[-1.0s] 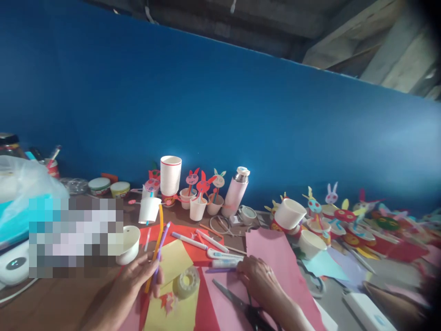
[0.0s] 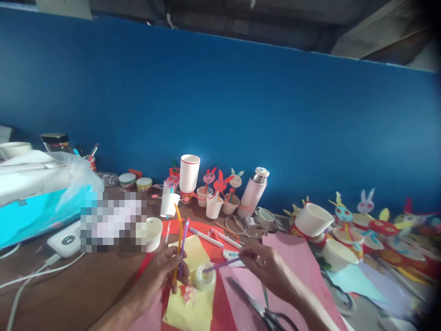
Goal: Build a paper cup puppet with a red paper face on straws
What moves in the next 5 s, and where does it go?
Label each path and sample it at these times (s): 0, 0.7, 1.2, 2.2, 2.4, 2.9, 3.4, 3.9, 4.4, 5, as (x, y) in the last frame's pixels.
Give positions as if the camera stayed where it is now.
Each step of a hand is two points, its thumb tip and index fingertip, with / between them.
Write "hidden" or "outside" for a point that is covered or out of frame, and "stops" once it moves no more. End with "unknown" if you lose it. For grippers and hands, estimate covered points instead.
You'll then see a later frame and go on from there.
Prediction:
bunch of purple and orange straws: (182, 249) (180, 262) (182, 260) (185, 253) (188, 254) (203, 235) (203, 236) (195, 245) (192, 250) (190, 246)
yellow-orange bendy straw: (180, 241) (178, 241) (179, 240) (180, 241) (181, 239) (182, 234) (186, 235) (190, 236) (195, 230) (195, 230)
purple straw: (221, 265) (180, 268) (182, 263) (192, 268) hidden hidden hidden hidden hidden hidden
left hand: (185, 253)/(185, 259) (184, 255)/(187, 255) (185, 257)/(187, 258) (189, 257)/(189, 267) (188, 255)/(189, 270) (184, 248)/(183, 243) unknown
right hand: (246, 257)/(242, 261) (193, 242)/(193, 242) (187, 244)/(189, 246) (184, 245)/(186, 248) (187, 241)/(190, 249) (204, 225)/(207, 233) (204, 225)/(206, 232) (194, 234)/(197, 240) (192, 240)/(192, 243) (194, 235)/(193, 232)

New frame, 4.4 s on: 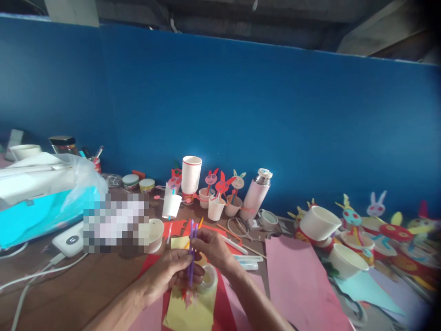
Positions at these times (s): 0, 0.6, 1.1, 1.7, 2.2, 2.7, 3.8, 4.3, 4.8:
bunch of purple and orange straws: (193, 252) (191, 249) (184, 238) (185, 239) (186, 237) (187, 237) (183, 238) (188, 244) (190, 245)
blue straw: outside outside outside outside (189, 257) (215, 257) (205, 265) stops
left hand: (196, 254)/(201, 259) (196, 254)/(199, 258) (190, 246)/(192, 251) (190, 248)/(191, 254) (192, 249)/(191, 257) (191, 249)/(191, 255) (190, 245)/(191, 248) (192, 249)/(196, 252) (194, 250)/(197, 252)
right hand: (193, 242)/(193, 245) (195, 236)/(194, 234) (219, 244)/(216, 246) outside (204, 250)/(201, 250) (227, 246)/(222, 247) (201, 239)/(198, 237) (197, 242)/(196, 242) (194, 243)/(194, 244)

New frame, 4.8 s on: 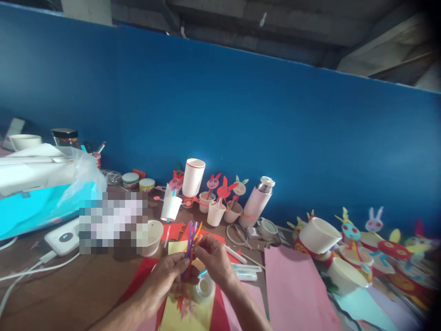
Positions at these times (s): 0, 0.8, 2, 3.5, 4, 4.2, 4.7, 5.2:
bunch of purple and orange straws: (190, 250) (180, 243) (186, 240) (198, 241) (197, 241) (198, 241) (195, 242) (192, 246)
left hand: (194, 256)/(196, 258) (189, 250)/(192, 252) (190, 253)/(197, 252) (201, 268)/(203, 263) (200, 267)/(202, 266) (199, 268)/(201, 268) (196, 268)/(198, 278) (197, 264)/(200, 274)
right hand: (195, 248)/(195, 249) (187, 272)/(187, 256) (186, 268)/(188, 255) (193, 248)/(181, 255) (191, 248)/(179, 259) (193, 248)/(179, 258) (190, 249)/(178, 258) (201, 245)/(192, 245)

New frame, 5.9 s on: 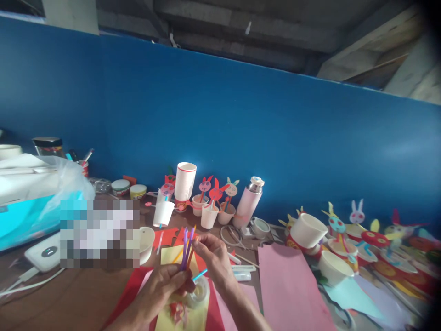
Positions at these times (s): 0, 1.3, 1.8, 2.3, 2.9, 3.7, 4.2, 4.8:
bunch of purple and orange straws: (187, 253) hidden (163, 237) (164, 239) (175, 257) (173, 313) (174, 308) (167, 287)
right hand: (195, 241)/(195, 247) (185, 248)/(182, 255) (172, 261)/(171, 271) (173, 260)/(166, 281) (196, 270)/(191, 284) (198, 317)/(188, 323) (192, 302)/(189, 311) (193, 267)/(182, 250)

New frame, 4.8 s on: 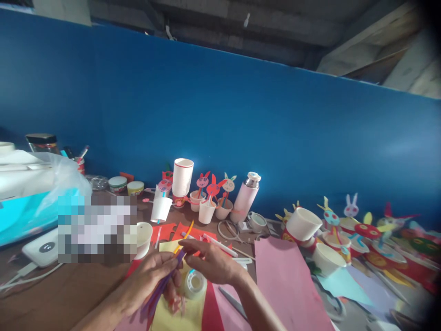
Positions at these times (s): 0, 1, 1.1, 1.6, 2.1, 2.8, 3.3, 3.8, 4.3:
bunch of purple and orange straws: (164, 279) (161, 277) (159, 274) (151, 253) (150, 253) (154, 259) (157, 265) (169, 260) (176, 257)
left hand: (182, 257)/(183, 271) (178, 249)/(178, 260) (175, 247)/(176, 255) (160, 235)/(162, 242) (161, 236)/(162, 241) (165, 239)/(166, 245) (168, 242)/(169, 250) (181, 240)/(181, 245) (185, 237)/(186, 243)
right hand: (189, 260)/(179, 244) (190, 261)/(183, 232) (200, 249)/(193, 227) (215, 241)/(208, 241) (230, 232)/(228, 237) (233, 254)/(229, 255) (229, 251)/(224, 252) (235, 249)/(230, 250) (236, 244)/(231, 245)

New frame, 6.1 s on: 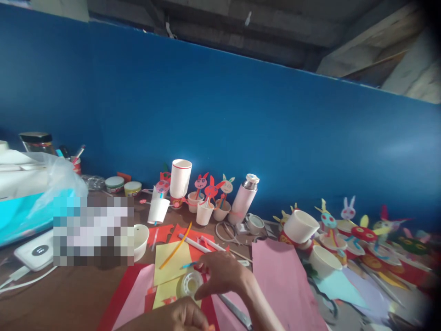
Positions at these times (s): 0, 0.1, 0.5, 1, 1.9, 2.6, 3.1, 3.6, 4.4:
bunch of purple and orange straws: hidden (204, 314) (174, 276) (171, 263) (169, 261) (173, 261) (173, 258) (175, 261) (172, 258)
clear tape roll: (191, 285) (192, 282) (204, 261) (201, 240) (188, 243) stops
left hand: outside (205, 313)/outside (183, 258)/(184, 269) (180, 242)/(185, 242) (173, 244)/(175, 242) (180, 242)/(185, 246) (179, 241)/(186, 241) (184, 245)/(192, 240) (180, 242)/(186, 242)
right hand: (198, 300)/(197, 272) (196, 299)/(194, 282) (203, 279)/(205, 257) (201, 252)/(203, 233) (200, 243)/(193, 236) (195, 247)/(192, 235) (194, 249)/(193, 241) (198, 238)/(196, 244) (196, 242)/(193, 245)

